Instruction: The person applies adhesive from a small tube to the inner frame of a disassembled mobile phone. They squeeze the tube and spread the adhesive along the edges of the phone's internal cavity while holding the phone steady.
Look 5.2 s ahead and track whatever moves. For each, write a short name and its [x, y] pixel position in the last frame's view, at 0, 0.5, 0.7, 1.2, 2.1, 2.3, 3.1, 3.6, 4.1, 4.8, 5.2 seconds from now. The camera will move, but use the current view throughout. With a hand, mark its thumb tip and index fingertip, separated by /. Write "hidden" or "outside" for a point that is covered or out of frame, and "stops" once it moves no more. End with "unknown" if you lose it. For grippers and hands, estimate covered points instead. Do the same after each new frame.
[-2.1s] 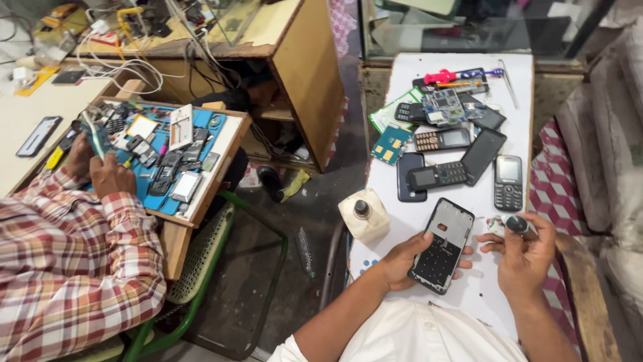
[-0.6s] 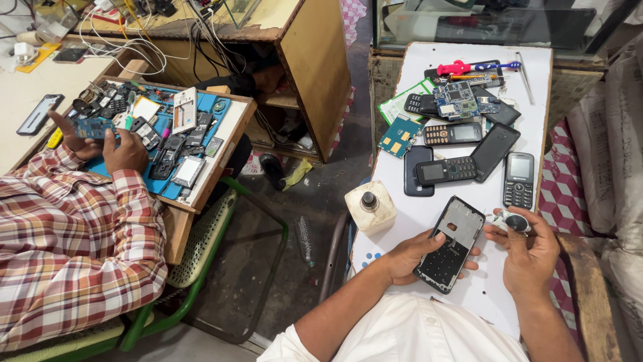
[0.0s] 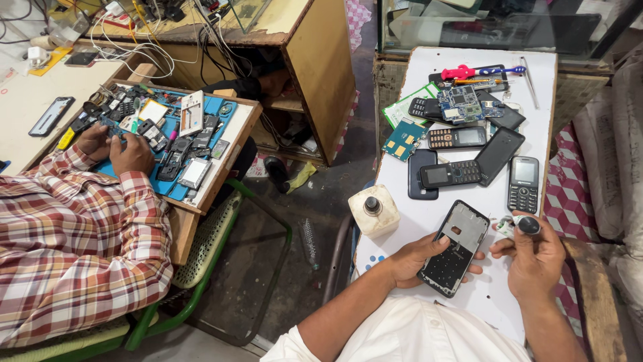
small adhesive tube with black nozzle: [518, 225] [506, 224] [507, 224] [502, 228] [487, 244] [472, 254] [464, 256] [462, 246] stops
left hand: [445, 236]/[473, 234] [446, 235]/[473, 234] [446, 236]/[472, 233] [444, 234]/[472, 234] [471, 265]/[472, 230] [472, 268]/[467, 251] [460, 258]/[457, 257] [460, 250]/[466, 251] [458, 253]/[467, 253] [461, 255]/[462, 247] [465, 255]/[464, 249]
right hand: [521, 225]/[515, 215] [509, 229]/[507, 222] [508, 228]/[506, 220] [503, 230]/[499, 224] [488, 246]/[485, 232] [478, 257]/[466, 242] [473, 257]/[461, 244] [472, 261]/[465, 235] [475, 254]/[470, 239] [470, 254]/[466, 239] [470, 250]/[468, 242]

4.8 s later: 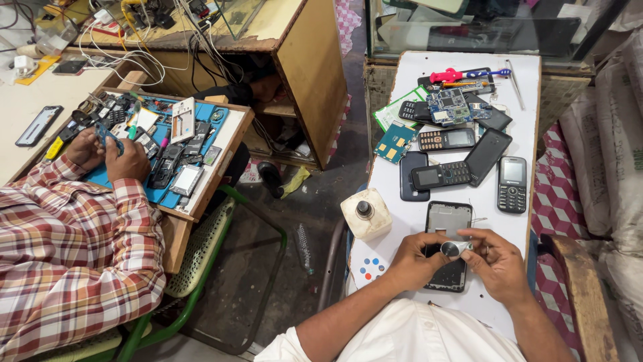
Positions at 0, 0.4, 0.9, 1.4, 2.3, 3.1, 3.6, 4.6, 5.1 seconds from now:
disassembled smartphone frame: [447, 244] [447, 244] [447, 244] [447, 244] [464, 239] [454, 254] [452, 248] [447, 229] [445, 240]
small adhesive tube with black nozzle: [455, 248] [456, 247] [459, 243] [456, 238] [490, 233] [497, 231] [505, 229] [490, 255] [525, 250]
left hand: [454, 255]/[454, 247] [458, 255]/[457, 249] [456, 255]/[450, 247] [454, 249]/[444, 244] [461, 251]/[434, 199] [445, 243]/[432, 219] [443, 235]/[428, 214] [448, 224]/[441, 201] [454, 229]/[443, 196]
right hand: [463, 254]/[458, 239] [462, 250]/[460, 242] [464, 248]/[468, 249] [458, 247]/[459, 234] [490, 233]/[485, 241] [501, 230]/[492, 241] [511, 232]/[494, 237] [481, 261]/[488, 239] [520, 255]/[518, 236]

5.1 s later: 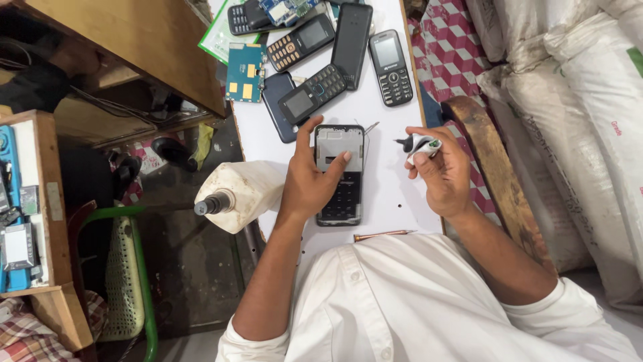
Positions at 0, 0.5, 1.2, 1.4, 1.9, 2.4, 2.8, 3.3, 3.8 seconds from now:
disassembled smartphone frame: [340, 175] [331, 158] [320, 171] stops
small adhesive tube with black nozzle: [421, 147] [415, 154] [397, 180] [385, 196] [341, 237] [300, 247] [321, 248] [342, 241] [371, 214]
copper-colored screwdriver: [384, 234] [384, 234] hidden hidden hidden [367, 237] [374, 242] [373, 141] [325, 121]
left hand: [346, 156]/[322, 122] [327, 141]/[310, 105] [381, 212]/[381, 180] [371, 226]/[373, 205] [340, 255]/[336, 233] [295, 263]/[298, 249] [320, 261]/[319, 248] [344, 254]/[344, 239] [372, 231]/[376, 209]
right hand: [417, 155]/[411, 132] [419, 159]/[409, 141] [402, 182]/[394, 152] [394, 197]/[388, 154] [390, 241]/[375, 230] [399, 231]/[390, 218] [401, 246]/[392, 240] [396, 142]/[397, 136] [355, 119]/[356, 112]

